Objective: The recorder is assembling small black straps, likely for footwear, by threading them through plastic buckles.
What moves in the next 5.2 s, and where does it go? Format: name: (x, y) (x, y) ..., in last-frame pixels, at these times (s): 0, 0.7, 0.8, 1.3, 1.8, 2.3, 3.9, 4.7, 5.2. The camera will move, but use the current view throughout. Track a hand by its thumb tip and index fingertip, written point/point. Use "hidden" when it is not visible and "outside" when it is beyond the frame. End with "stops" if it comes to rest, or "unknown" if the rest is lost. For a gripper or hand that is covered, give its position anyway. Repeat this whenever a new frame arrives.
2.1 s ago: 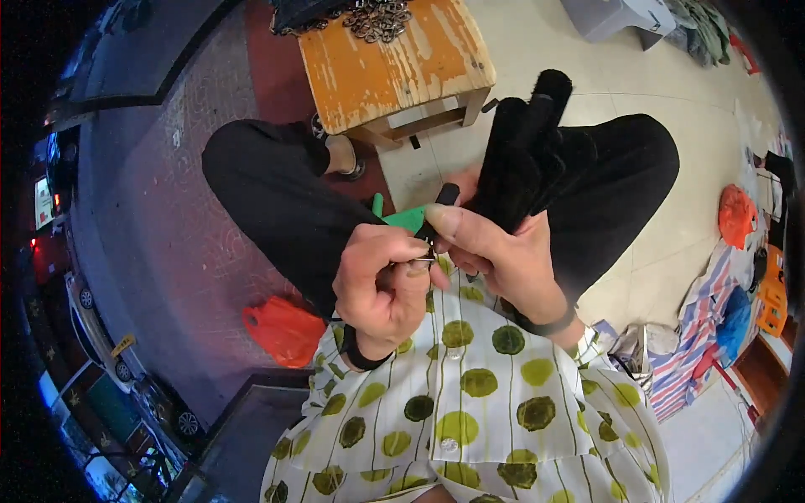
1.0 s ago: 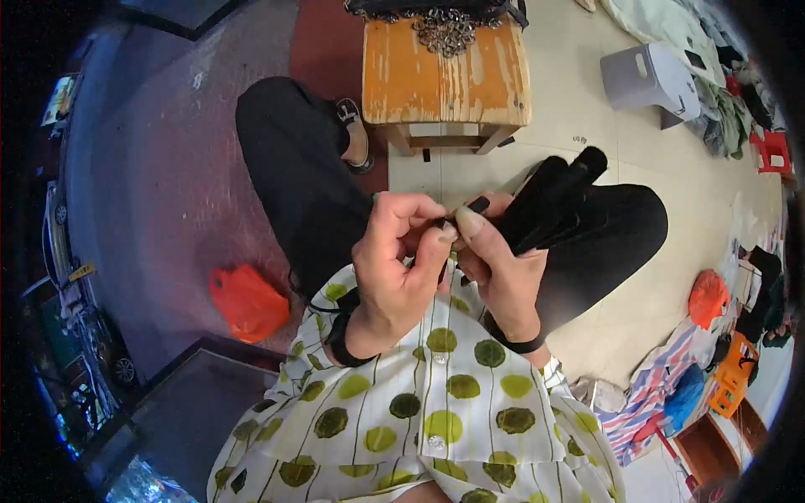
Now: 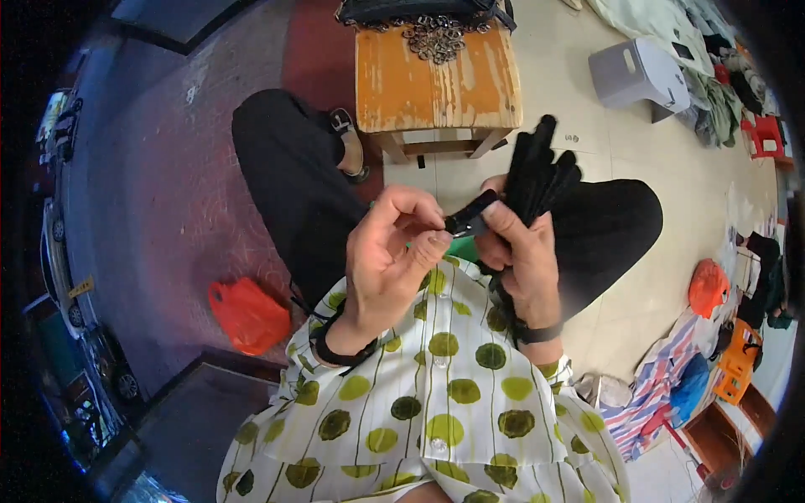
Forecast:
bundle of black straps: (535, 180) (547, 174) (547, 172) (537, 179) (546, 160) (550, 191) (530, 181) (532, 175) (528, 162)
black strap with buckle: (467, 215) (481, 223) (458, 200) (465, 207) (474, 205) (459, 189) (460, 187) (446, 202) (458, 212)
left hand: (447, 233)/(428, 212) (465, 253)/(473, 244) (444, 223)/(451, 210) (448, 229)/(457, 217) (453, 235)/(464, 251) (443, 217)/(457, 226) (439, 212)/(450, 193) (445, 222)/(433, 226) (456, 227)/(466, 231)
right hand: (489, 202)/(489, 196) (495, 181)/(487, 177) (521, 172)/(500, 174) (498, 201)/(481, 204) (497, 172)/(491, 180) (479, 201)/(480, 198) (462, 211)/(463, 213) (479, 193)/(472, 193) (474, 184)/(477, 187)

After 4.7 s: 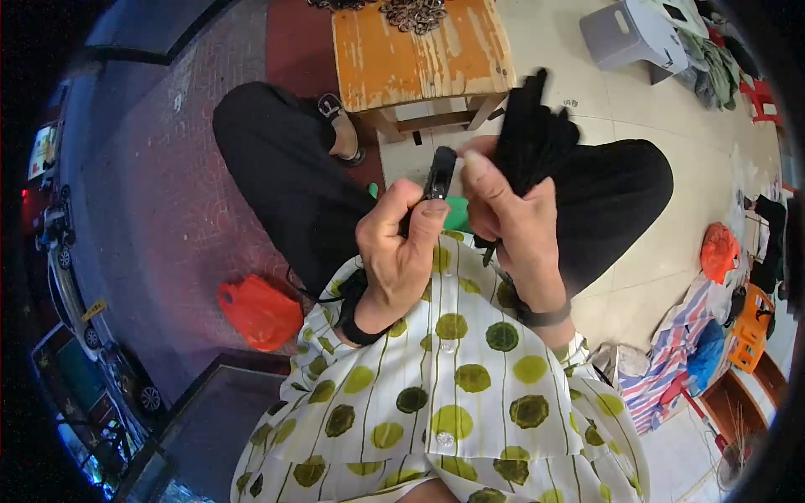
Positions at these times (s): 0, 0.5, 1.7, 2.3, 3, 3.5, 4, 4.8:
bundle of black straps: (530, 138) (524, 126) (489, 150) (469, 98) (515, 149) (505, 23) (447, 12) (518, 48)
black strap with buckle: (439, 176) (453, 185) hidden hidden hidden hidden hidden hidden
black strap: hidden hidden hidden hidden (425, 143) (348, 151) (382, 129) (389, 122)
left hand: (440, 198)/(428, 204) (453, 202)/(465, 205) (336, 288)/(329, 283) (445, 174)/(423, 153) (381, 163)/(392, 149) (343, 125)/(368, 123) (390, 149)/(414, 143) (399, 152)/(417, 129)
right hand: (473, 163)/(466, 164) (468, 154)/(471, 157) (494, 104)/(479, 115) (442, 108)/(406, 105) (470, 153)/(469, 114) (468, 45)/(476, 50) (452, 32)/(458, 17) (472, 79)/(472, 88)

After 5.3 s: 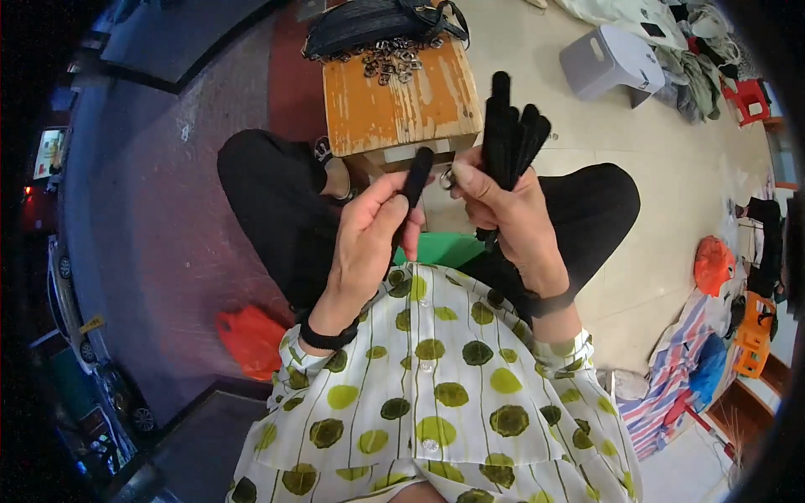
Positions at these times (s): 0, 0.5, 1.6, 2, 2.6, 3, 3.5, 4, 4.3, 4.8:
bundle of black straps: (508, 141) (505, 149) (525, 161) (537, 151) (529, 160) (525, 166) (536, 165) (535, 157) (505, 169) (507, 158)
black strap: (414, 184) (433, 201) (441, 202) (443, 199) (430, 212) (428, 219) (436, 213) (442, 202) (428, 240) (442, 210)
small shiny buckle: (448, 179) (454, 186) (430, 208) (439, 202) (429, 213) (425, 222) (430, 217) (433, 207) (421, 225) (437, 220)
left hand: (404, 197)/(420, 180) (412, 210)/(423, 192) (425, 218)/(419, 206) (439, 225)/(433, 168) (437, 218)/(425, 197) (431, 224)/(420, 209) (437, 218)/(423, 203) (441, 212)/(428, 200) (406, 219)/(419, 216) (442, 222)/(422, 207)
right hand: (461, 168)/(459, 174) (464, 172)/(466, 178) (465, 182)/(469, 187) (473, 174)/(475, 182) (466, 182)/(467, 193) (460, 188)/(465, 196) (469, 183)/(471, 191) (476, 172)/(472, 189) (447, 204)/(443, 197) (451, 191)/(453, 191)

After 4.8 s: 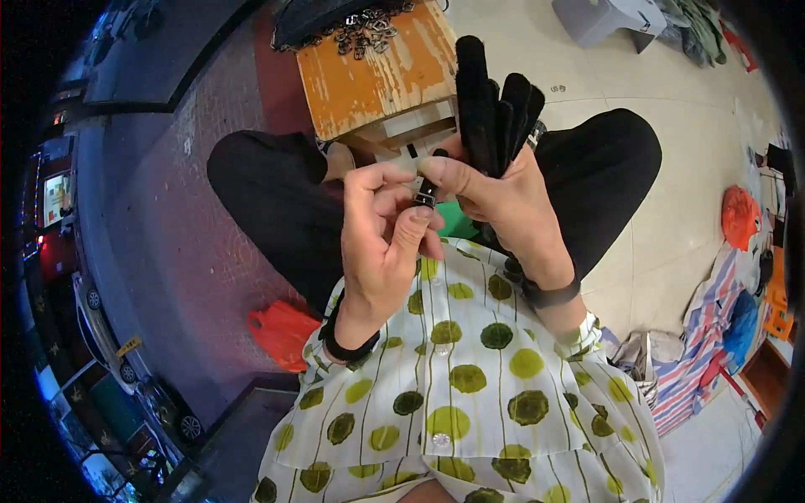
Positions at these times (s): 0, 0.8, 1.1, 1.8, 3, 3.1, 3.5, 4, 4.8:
bundle of black straps: (492, 119) (494, 121) (496, 122) (518, 124) (512, 121) (480, 126) (502, 126) (557, 135) (493, 152)
black strap: (428, 189) (428, 203) (431, 203) (429, 202) (429, 182) (413, 179) (425, 173) (424, 164) (436, 172)
small shiny buckle: (424, 200) (426, 225) (429, 223) (428, 222) (424, 200) (409, 197) (421, 192) (420, 194) (422, 199)
left hand: (427, 203)/(408, 188) (424, 231)/(419, 222) (429, 228)/(425, 221) (424, 223)/(418, 217) (424, 215)/(426, 199) (410, 206)/(401, 194) (420, 205)/(422, 203) (412, 203)/(432, 200) (413, 204)/(423, 190)
right hand: (433, 167)/(437, 166) (443, 162)/(430, 178) (444, 166)/(432, 185) (442, 161)/(437, 171) (451, 138)/(432, 154) (448, 144)/(433, 177) (441, 161)/(451, 172) (485, 160)/(484, 156) (435, 201)/(442, 208)

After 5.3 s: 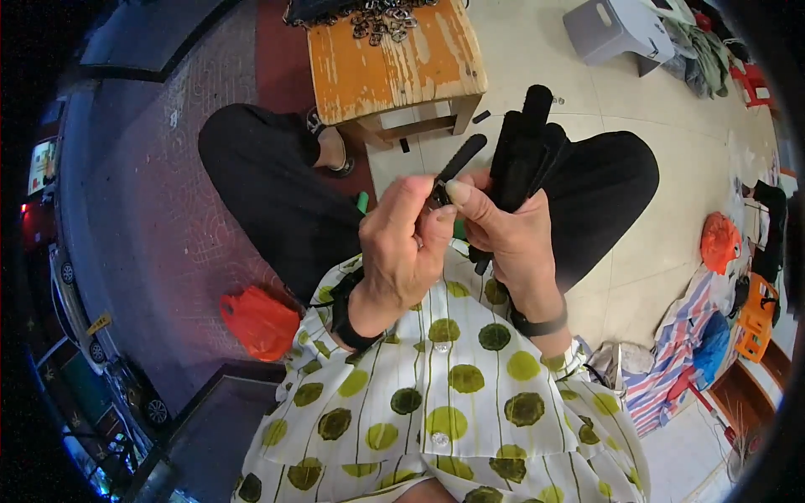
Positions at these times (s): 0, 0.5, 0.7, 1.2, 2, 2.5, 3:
bundle of black straps: (523, 157) (522, 157) (535, 152) (529, 130) (464, 155) (401, 172) (416, 143)
black strap: (454, 167) (441, 202) (455, 187) (457, 175) (300, 320) hidden hidden
left hand: (445, 202)/(440, 182) (452, 212)/(436, 212) (446, 213)/(449, 217) (437, 198)/(454, 199) (310, 331)/(310, 328) (275, 304)/(274, 293) (391, 141)/(379, 131)
right hand: (458, 189)/(458, 198) (466, 185)/(462, 190) (463, 175)/(467, 179) (482, 142)/(478, 166) (445, 134)/(441, 140) (392, 156)/(377, 167) (390, 178)/(394, 195)

